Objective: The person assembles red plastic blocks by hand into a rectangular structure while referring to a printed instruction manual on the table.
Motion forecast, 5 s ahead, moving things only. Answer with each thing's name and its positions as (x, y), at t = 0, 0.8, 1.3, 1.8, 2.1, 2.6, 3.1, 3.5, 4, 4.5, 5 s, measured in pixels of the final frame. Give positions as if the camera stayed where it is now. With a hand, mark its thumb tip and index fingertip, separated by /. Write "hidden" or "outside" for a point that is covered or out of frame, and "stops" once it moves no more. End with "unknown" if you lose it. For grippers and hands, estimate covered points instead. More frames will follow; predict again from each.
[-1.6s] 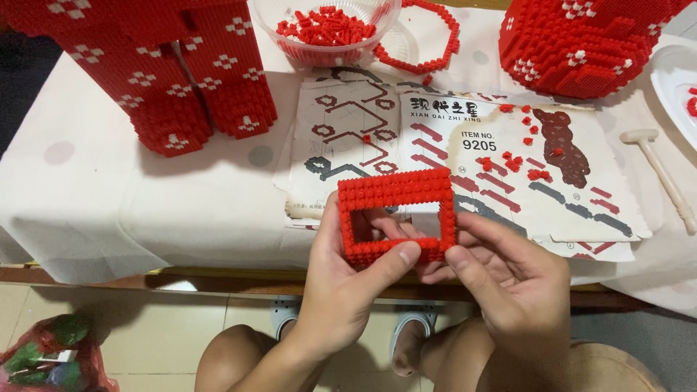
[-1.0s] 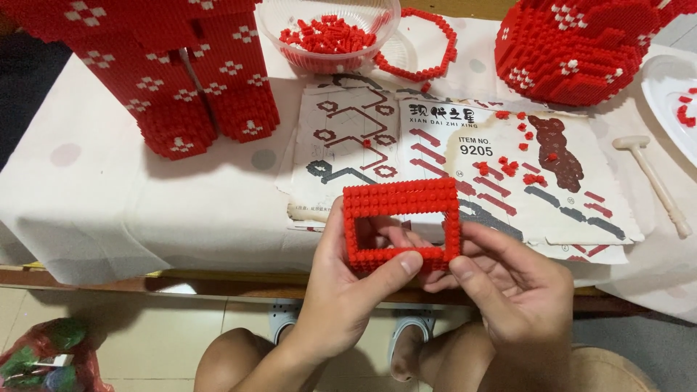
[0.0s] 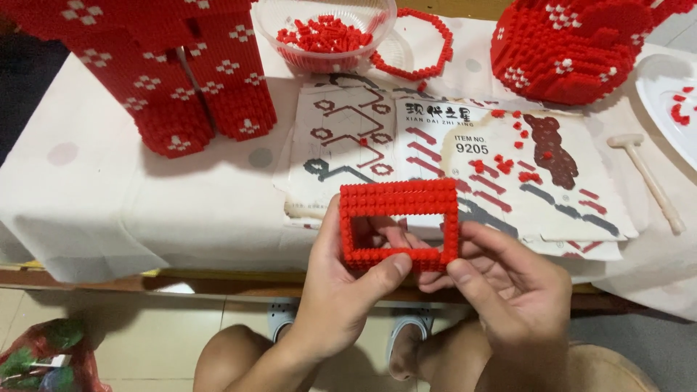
red rectangular block frame: (399, 225) outside outside outside outside outside outside outside outside outside outside
left hand: (408, 254)/(390, 214) outside outside outside outside outside outside outside outside outside outside
right hand: (453, 269)/(459, 225) outside outside outside outside outside outside (597, 253)/(579, 246) (495, 150)/(500, 146) (511, 164)/(507, 162) (503, 166)/(503, 167)

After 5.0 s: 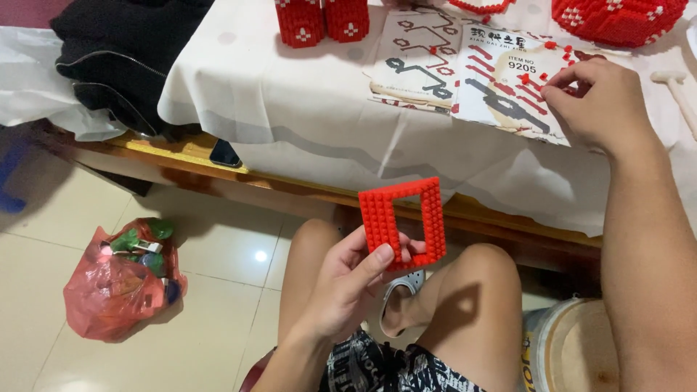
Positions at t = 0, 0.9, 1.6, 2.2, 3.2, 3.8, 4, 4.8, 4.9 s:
red rectangular block frame: (403, 224) (421, 208) (429, 212) (432, 210) outside outside outside outside outside
small red block: hidden (538, 91) (540, 90) (562, 90) outside outside outside outside outside
left hand: (390, 249)/(404, 244) (404, 222)/(418, 223) (405, 225)/(425, 225) (410, 227)/(427, 229) outside/(553, 391) outside outside outside outside
right hand: (549, 90)/(549, 94) (549, 92)/(550, 91) (551, 92)/(547, 88) (574, 90)/(570, 90) outside outside outside outside outside

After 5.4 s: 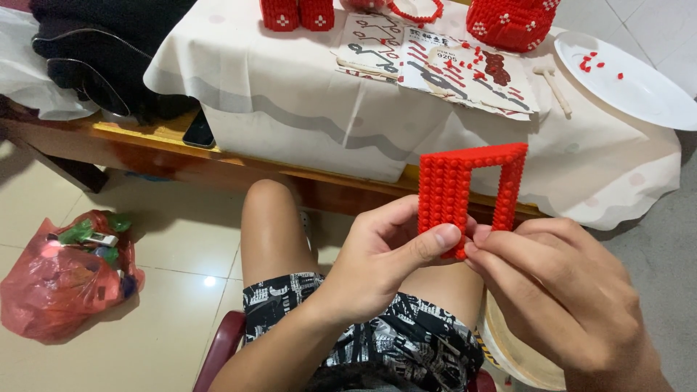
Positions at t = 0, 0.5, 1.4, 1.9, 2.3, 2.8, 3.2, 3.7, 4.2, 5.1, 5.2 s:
red rectangular block frame: (472, 200) (465, 196) (464, 197) (456, 200) (469, 214) (468, 226) (468, 227) (477, 234) stops
small red block: (461, 254) (456, 247) (459, 254) (458, 258) (461, 267) (464, 277) (471, 283) (477, 294) (480, 300) (478, 299) (476, 297)
left hand: (451, 233)/(468, 217) (448, 229)/(463, 212) (451, 263)/(461, 196) (439, 256)/(447, 208) (461, 277)/(463, 222) (449, 258)/(462, 233) (454, 257)/(468, 240) (456, 272)/(476, 247) (460, 278)/(478, 255) stops
right hand: (489, 265)/(476, 246) (486, 266)/(473, 241) (464, 254)/(472, 244) (485, 253)/(468, 242) (476, 271)/(471, 261) (495, 318)/(470, 285) (494, 284)/(475, 290) (489, 310)/(488, 302) (492, 314)/(488, 309) (494, 308)/(484, 306) (479, 343)/(481, 305)

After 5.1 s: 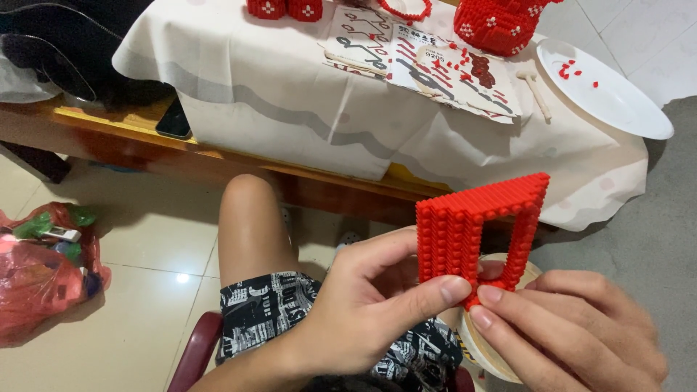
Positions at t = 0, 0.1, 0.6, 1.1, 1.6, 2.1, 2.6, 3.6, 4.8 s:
red rectangular block frame: (479, 240) (478, 239) (471, 227) (459, 217) (466, 226) (462, 228) (453, 212) (462, 228) (476, 246)
small red block: (472, 302) (470, 300) (464, 286) (461, 271) (469, 282) (465, 282) hidden hidden hidden
left hand: (459, 287)/(477, 257) (457, 287)/(477, 255) (455, 278)/(474, 241) (446, 263)/(463, 222) (457, 275)/(466, 249) (451, 279)/(460, 255) (438, 250)/(451, 229) (454, 260)/(466, 226) (457, 257)/(459, 214)
right hand: (488, 311)/(478, 309) (473, 346)/(476, 308) (483, 318)/(468, 293) (466, 289)/(513, 202) (470, 291)/(520, 213) (463, 291)/(521, 219) (470, 291)/(527, 214) (444, 274)/(456, 264) (494, 285)/(492, 253)

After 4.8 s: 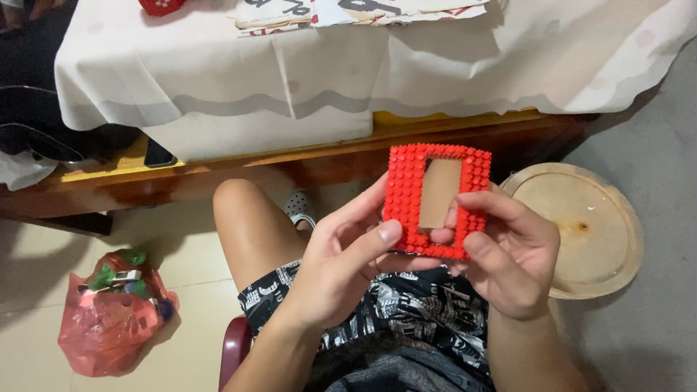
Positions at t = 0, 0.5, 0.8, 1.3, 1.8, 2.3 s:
red rectangular block frame: (437, 200) (441, 200) (418, 169) (382, 158) (405, 168) (457, 203)
left hand: (400, 229)/(411, 168) (410, 245)/(393, 163) (402, 208)/(385, 143) (374, 188)/(359, 144) (388, 203)/(374, 147) (421, 235)/(401, 156)
right hand: (472, 237)/(464, 200) (473, 238)/(468, 207) (441, 200)/(452, 148) (409, 189)/(414, 143) (428, 219)/(453, 136) (463, 267)/(509, 140)

